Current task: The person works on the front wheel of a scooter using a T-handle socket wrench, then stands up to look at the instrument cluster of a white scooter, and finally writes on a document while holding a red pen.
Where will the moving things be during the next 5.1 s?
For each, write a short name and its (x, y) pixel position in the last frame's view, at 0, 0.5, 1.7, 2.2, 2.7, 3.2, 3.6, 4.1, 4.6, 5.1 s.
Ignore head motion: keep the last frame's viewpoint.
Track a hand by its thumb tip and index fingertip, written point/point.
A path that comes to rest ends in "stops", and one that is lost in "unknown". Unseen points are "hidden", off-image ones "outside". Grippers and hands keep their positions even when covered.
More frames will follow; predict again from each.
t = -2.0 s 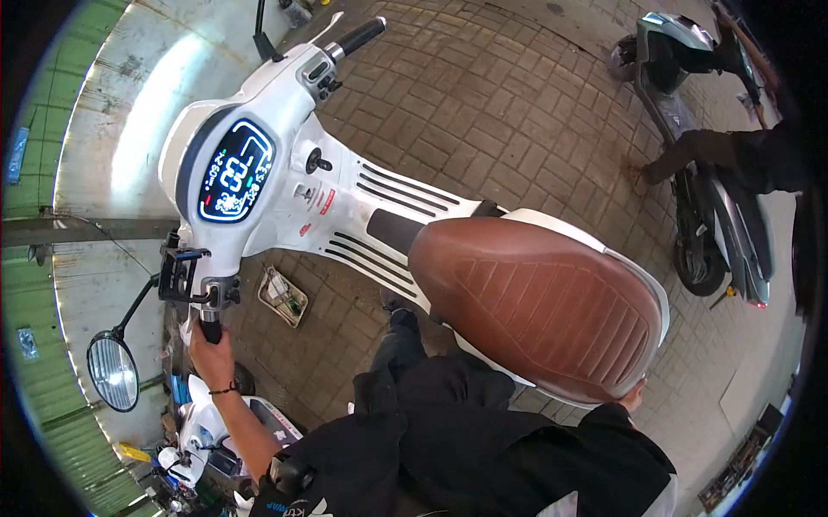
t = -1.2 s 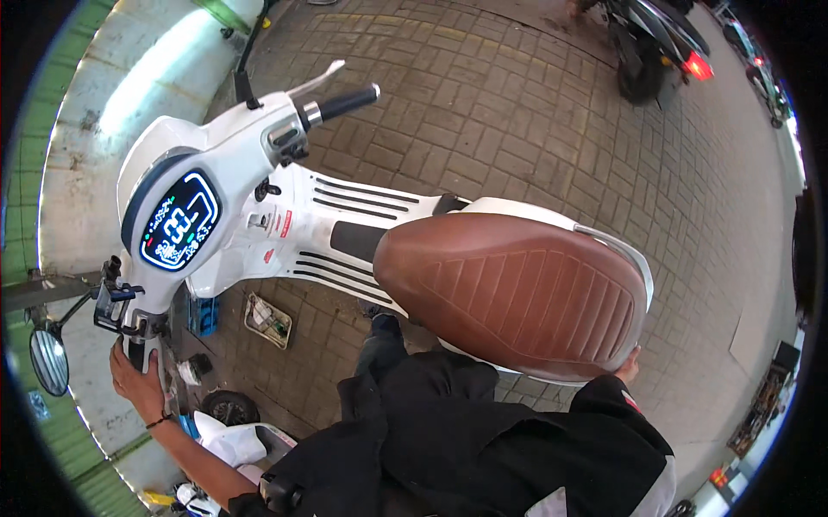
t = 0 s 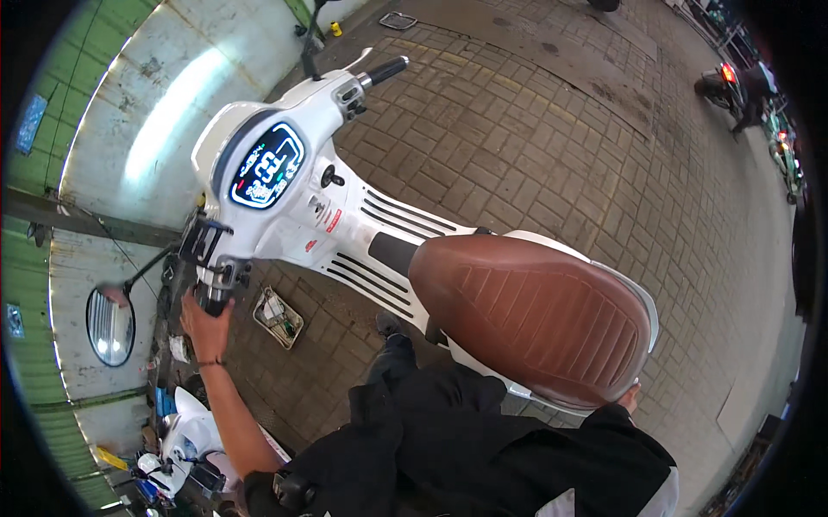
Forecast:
white scooter with brown seat: (391, 251) (395, 269) (361, 218) stops
white and blue paper form: (273, 309) (273, 309) (273, 309) (273, 309) (275, 307) (280, 302) (282, 311) (268, 315) (210, 328) (159, 245)
left hand: (226, 302)/(194, 288) (226, 296)/(187, 281) (240, 406)/(241, 405) (254, 390)/(258, 393) (269, 368)/(272, 373) (270, 372)/(273, 376) (275, 375)/(279, 379) (275, 374)/(278, 379) (199, 344)/(210, 347) (130, 252)/(136, 242)
right hand: (639, 380)/(625, 389) (658, 376)/(653, 380) (197, 349)/(205, 340) (260, 311)/(262, 298) (277, 313)/(264, 301) (275, 307)/(271, 304) (274, 318)/(274, 318) (266, 314)/(266, 313) (206, 322)/(209, 319) (160, 246)/(162, 239)

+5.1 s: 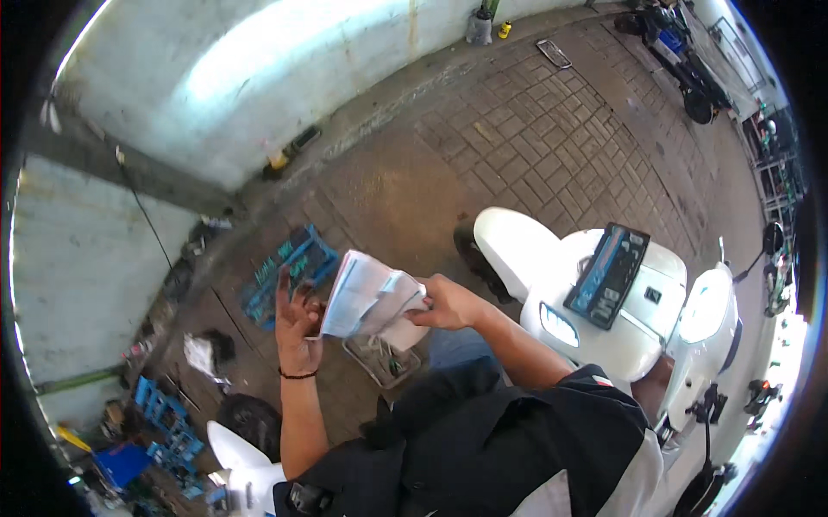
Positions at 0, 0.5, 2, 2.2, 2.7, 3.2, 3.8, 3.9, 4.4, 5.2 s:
white and blue paper form: (375, 301) (566, 109) (466, 152) (469, 164) (497, 227) (512, 236) (500, 253) (505, 251) (531, 228) (524, 245)
red pen: hidden hidden hidden (417, 125) (445, 96) (430, 140) (434, 247) (460, 239) (491, 217) (481, 216)
left hand: (300, 314)/(292, 273) (512, 88)/(519, 81) (482, 168)/(475, 166) (482, 181)/(479, 179) (509, 230)/(511, 236) (526, 241)/(528, 247) (523, 246)/(521, 255) (525, 247)/(521, 254) (544, 200)/(547, 201) (505, 220)/(502, 221)
right hand: (412, 319)/(401, 298) (602, 160)/(609, 144) (433, 138)/(436, 139) (402, 135)/(419, 138) (439, 103)/(448, 97) (429, 144)/(434, 147) (432, 237)/(434, 252) (464, 225)/(464, 233) (500, 214)/(506, 217) (494, 215)/(486, 221)

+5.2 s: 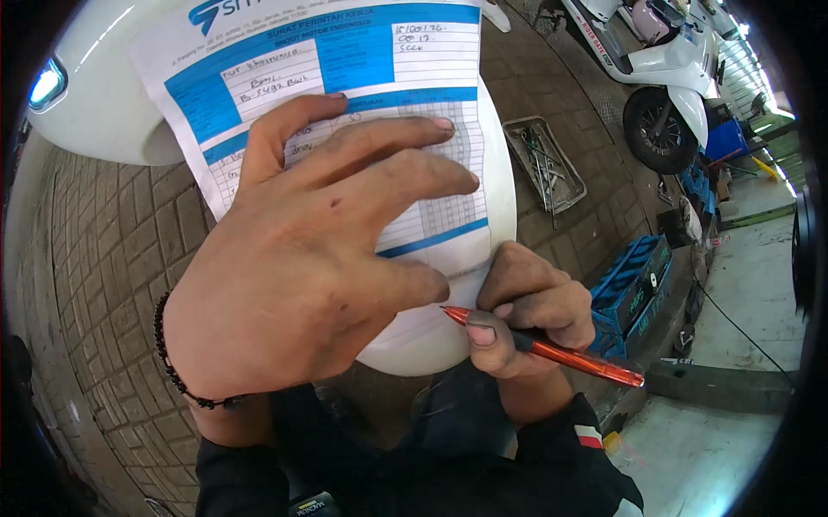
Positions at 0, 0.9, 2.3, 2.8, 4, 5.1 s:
white and blue paper form: (349, 142) (352, 149) (393, 208) (394, 213) (398, 208) (390, 203)
red pen: (543, 346) (538, 337) (545, 329) (549, 320) stops
left hand: (389, 302)/(419, 300) (392, 285)/(434, 273) (420, 285)/(422, 268) (430, 287)/(427, 263) (421, 312)/(428, 260) (403, 315)/(420, 262)
right hand: (447, 340)/(503, 317) (444, 316)/(504, 303) (476, 290)/(519, 303) (495, 286)/(529, 297) (475, 301)/(520, 296) (490, 278)/(530, 289)

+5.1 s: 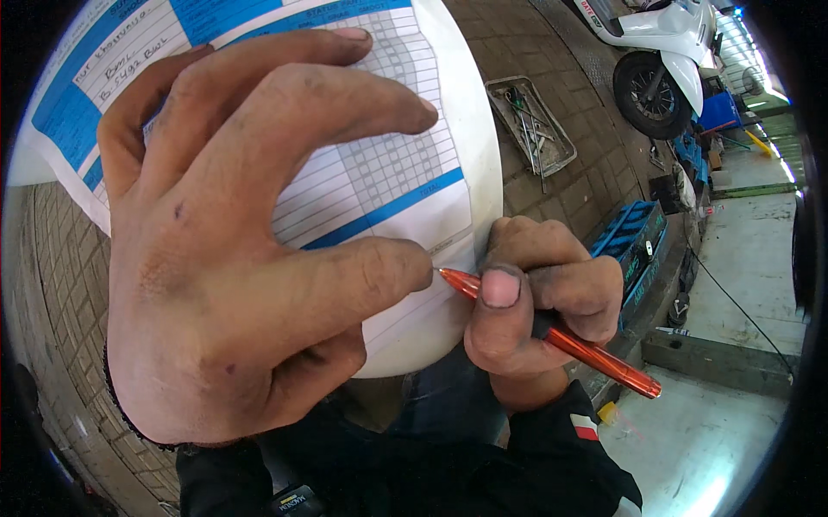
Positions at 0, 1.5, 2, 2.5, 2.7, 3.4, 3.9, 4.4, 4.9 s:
white and blue paper form: (317, 181) (344, 153) (85, 100) hidden hidden hidden hidden (343, 21) (413, 4)
red pen: (551, 332) (629, 254) (522, 222) (490, 324) (479, 330) (425, 354) (452, 314) (433, 243) (453, 259)
left hand: (347, 333)/(363, 261) (366, 295)/(326, 245) unknown
right hand: (466, 278)/(524, 289) (640, 228)/(616, 194) (510, 201)/(512, 193) (488, 310)/(499, 298) (478, 316)/(488, 303) (419, 349)/(421, 330) (431, 287)/(445, 270) (423, 223)/(415, 209) (432, 228)/(423, 215)

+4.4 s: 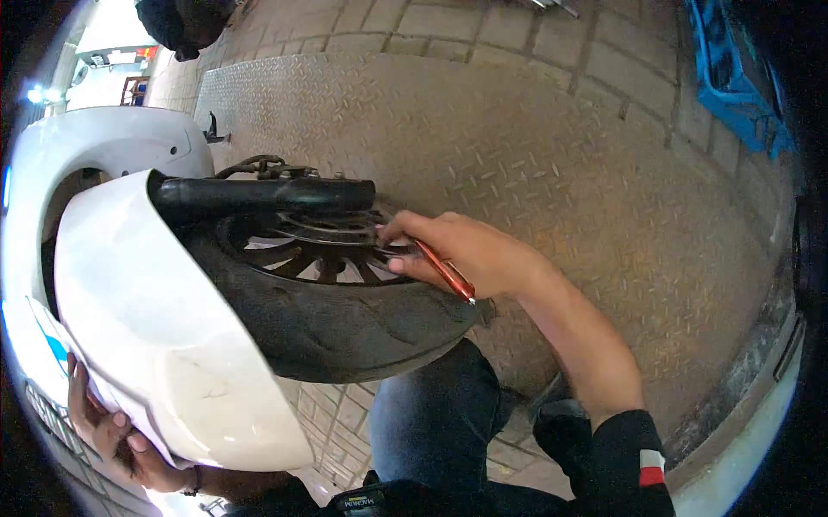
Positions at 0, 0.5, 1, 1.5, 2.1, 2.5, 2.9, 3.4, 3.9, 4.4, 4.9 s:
white and blue paper form: (103, 394) (90, 368) (108, 379) (48, 385) (57, 382) (71, 317) (105, 372) (109, 383) (111, 383) (141, 363) (104, 469)
red pen: (440, 265) (478, 268) (443, 369) (360, 432) (339, 323) (537, 233) (465, 285) (267, 226) (287, 222) (159, 428) outside
left hand: (131, 436)/(115, 405) (150, 432)/(143, 406) (142, 435)/(126, 394) (100, 360)/(83, 308) (105, 328)/(81, 291) (100, 307)/(68, 278) (190, 446)/(165, 422) (194, 455)/(174, 435) (195, 459)/(179, 445) (226, 457)/(178, 436) outside/(123, 493)
right hand: (395, 266)/(394, 242) (416, 257)/(412, 238) (400, 340)/(416, 275) (329, 400)/(305, 393) (329, 320)/(314, 309) (487, 173)/(472, 158) (406, 267)/(418, 245) (228, 238)/(215, 187) (253, 213)/(247, 182) (163, 414)/(116, 345) (181, 490)/(178, 460)

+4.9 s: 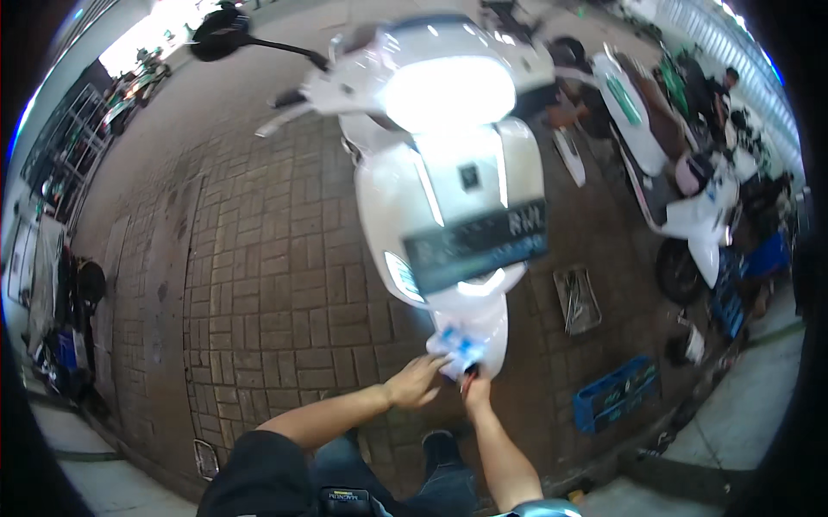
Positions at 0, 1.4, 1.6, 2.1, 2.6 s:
white and blue paper form: (457, 348) (194, 262) (223, 200) (226, 154) (250, 70)
red pen: (467, 384) hidden hidden hidden (316, 58)
left hand: (433, 389)/(443, 358) (192, 255)/(188, 249) (217, 199)/(214, 195) (222, 152)/(221, 153) (242, 71)/(247, 75)
right hand: (457, 369)/(463, 361) (344, 116)/(338, 113) (348, 122)/(363, 119) (321, 177)/(321, 195) (311, 54)/(313, 60)

